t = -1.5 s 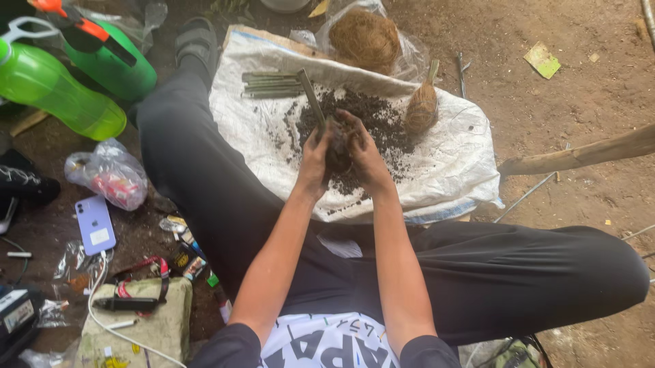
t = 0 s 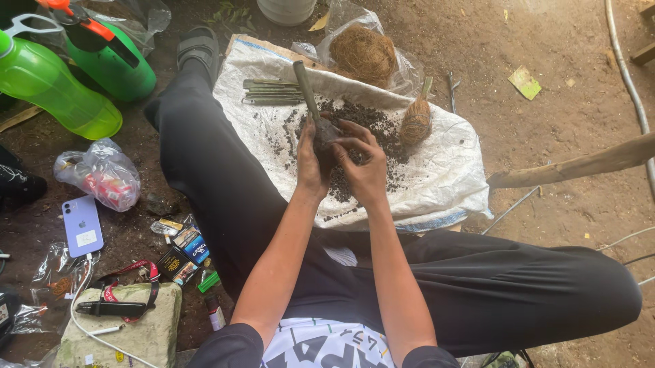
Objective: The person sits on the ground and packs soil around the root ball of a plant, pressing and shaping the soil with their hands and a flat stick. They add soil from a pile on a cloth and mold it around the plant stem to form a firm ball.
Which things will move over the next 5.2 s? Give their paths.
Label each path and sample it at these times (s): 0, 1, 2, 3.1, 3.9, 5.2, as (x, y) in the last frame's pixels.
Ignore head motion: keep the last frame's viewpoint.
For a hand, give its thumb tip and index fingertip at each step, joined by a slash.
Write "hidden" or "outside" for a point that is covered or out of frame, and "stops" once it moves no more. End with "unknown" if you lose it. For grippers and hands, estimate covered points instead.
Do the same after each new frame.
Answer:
soil ball with green stem: (323, 133) (350, 138) (337, 138) (391, 126) (405, 149) (352, 151)
left hand: (308, 125)/(323, 115) (322, 130)/(352, 128) (308, 126)/(340, 126) (367, 119)/(392, 115) (388, 120)/(389, 111) (353, 140)/(345, 117)
right hand: (333, 149)/(334, 140) (348, 149)/(357, 121) (349, 151)/(350, 122) (404, 116)/(383, 107) (413, 127)/(400, 133) (359, 141)/(351, 126)

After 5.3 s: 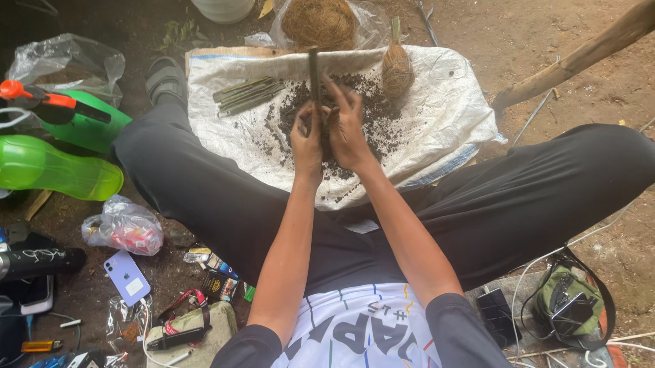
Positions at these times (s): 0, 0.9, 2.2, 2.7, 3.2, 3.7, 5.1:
soil ball with green stem: (320, 125) (307, 129) (346, 18) (342, 29) (326, 49) (326, 61) (310, 43)
left hand: (319, 113)/(318, 103) (299, 108)/(305, 116) outside/(355, 7) (335, 7)/(338, 12) (319, 30)/(327, 30) (320, 41)/(326, 42) (312, 37)/(314, 30)
right hand: (332, 116)/(317, 94) (345, 151)/(367, 135) (359, 77)/(355, 75) (374, 41)/(373, 43) (356, 87)/(359, 69) (351, 72)/(353, 69) (320, 48)/(316, 19)

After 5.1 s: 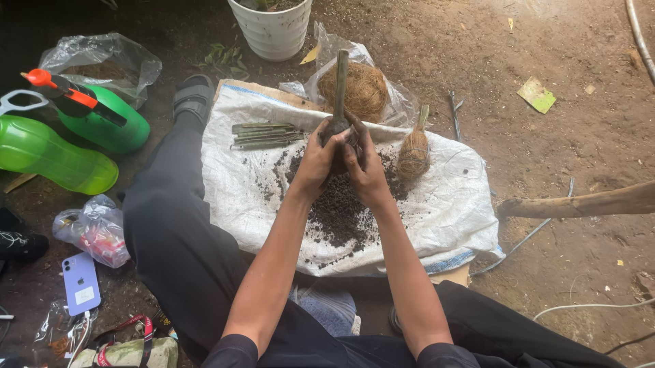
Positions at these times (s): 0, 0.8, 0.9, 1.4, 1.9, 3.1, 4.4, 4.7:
soil ball with green stem: (338, 137) (343, 142) (346, 143) (349, 144) (348, 141) (320, 128) (309, 138) (308, 138)
left hand: (341, 134)/(345, 122) (348, 144)/(347, 121) (344, 146)/(343, 126) (356, 148)/(356, 127) (324, 132)/(354, 133) (291, 120)/(320, 109) (300, 122)/(306, 111) (300, 121)/(307, 113)
right hand: (346, 149)/(350, 116) (355, 147)/(350, 122) (356, 148)/(353, 124) (389, 135)/(358, 126) (340, 154)/(352, 122) (337, 158)/(345, 133) (333, 150)/(334, 139) (342, 145)/(341, 137)

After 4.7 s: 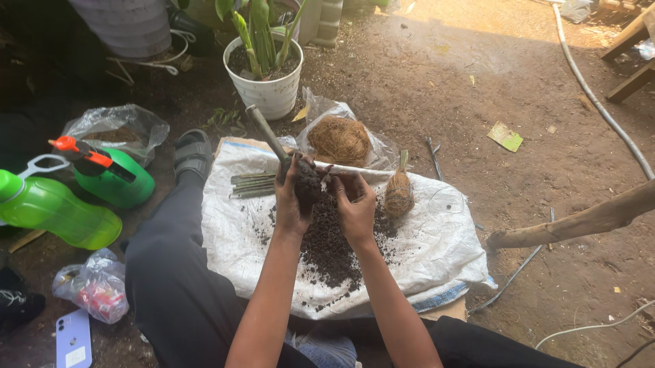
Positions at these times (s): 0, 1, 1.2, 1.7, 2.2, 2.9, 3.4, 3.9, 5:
soil ball with green stem: (303, 176) (352, 185) (353, 185) (360, 196) (356, 179) (355, 213) (357, 207) (354, 205) (369, 206)
left hand: (295, 162)/(301, 155) (354, 188)/(357, 177) (350, 185)/(356, 174) (342, 188)/(336, 157) (330, 175)/(344, 161) (334, 176)/(361, 168) (336, 183)/(333, 164) (351, 194)/(342, 181) (360, 219)/(374, 195)
right hand: (334, 182)/(333, 175) (340, 189)/(357, 157) (341, 187)/(353, 161) (355, 179)/(351, 185) (380, 169)/(357, 158) (372, 198)/(356, 209) (383, 185)/(366, 179) (370, 188)/(366, 162) (420, 191)/(366, 162)

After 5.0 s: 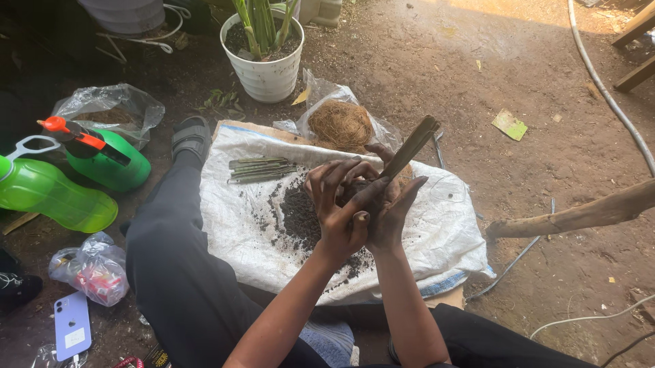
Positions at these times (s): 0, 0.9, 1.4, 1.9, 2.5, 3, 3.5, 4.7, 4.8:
soil ball with green stem: (372, 194) (367, 198) (367, 199) (369, 207) (350, 200) (351, 202) (359, 203) (358, 209) (359, 212)
left hand: (364, 208)/(379, 183) (353, 206)/(370, 189) (373, 214)/(366, 193) (371, 216)/(373, 190) (335, 202)/(351, 184) (335, 203)/(356, 179) (333, 216)/(322, 162) (294, 171)/(317, 148) (298, 168)/(326, 150)
right hand: (428, 180)/(371, 147) (413, 175)/(365, 154) (421, 182)/(370, 152) (428, 199)/(370, 152) (373, 185)/(364, 156) (389, 184)/(370, 153) (347, 186)/(339, 181) (359, 185)/(343, 184) (367, 180)/(351, 175)

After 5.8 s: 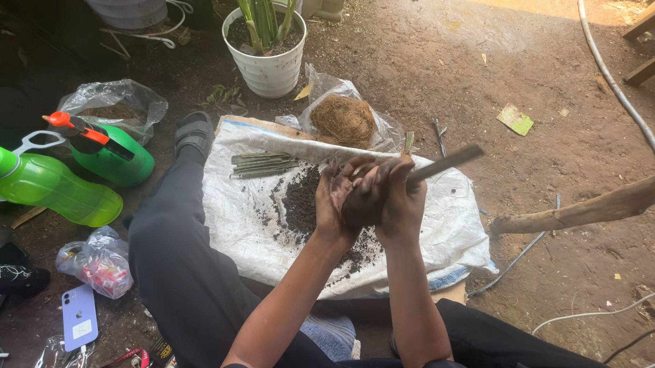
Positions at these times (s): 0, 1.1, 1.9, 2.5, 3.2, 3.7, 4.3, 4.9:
soil ball with green stem: (370, 198) (368, 179) (346, 189) (289, 185) (290, 192) (319, 209) (324, 179) (278, 196)
left hand: (328, 162)/(368, 159) (332, 168)/(353, 153) (312, 169)/(331, 149) (240, 179)/(264, 149) (282, 164)/(298, 162) (319, 177)/(332, 181) (318, 181)/(317, 148) (276, 179)/(284, 178)
right hand: (408, 163)/(377, 176) (391, 160)/(374, 165) (373, 146)/(357, 164) (294, 154)/(292, 189) (286, 196)/(276, 177) (313, 200)/(323, 210) (339, 164)/(315, 152) (351, 203)/(365, 180)

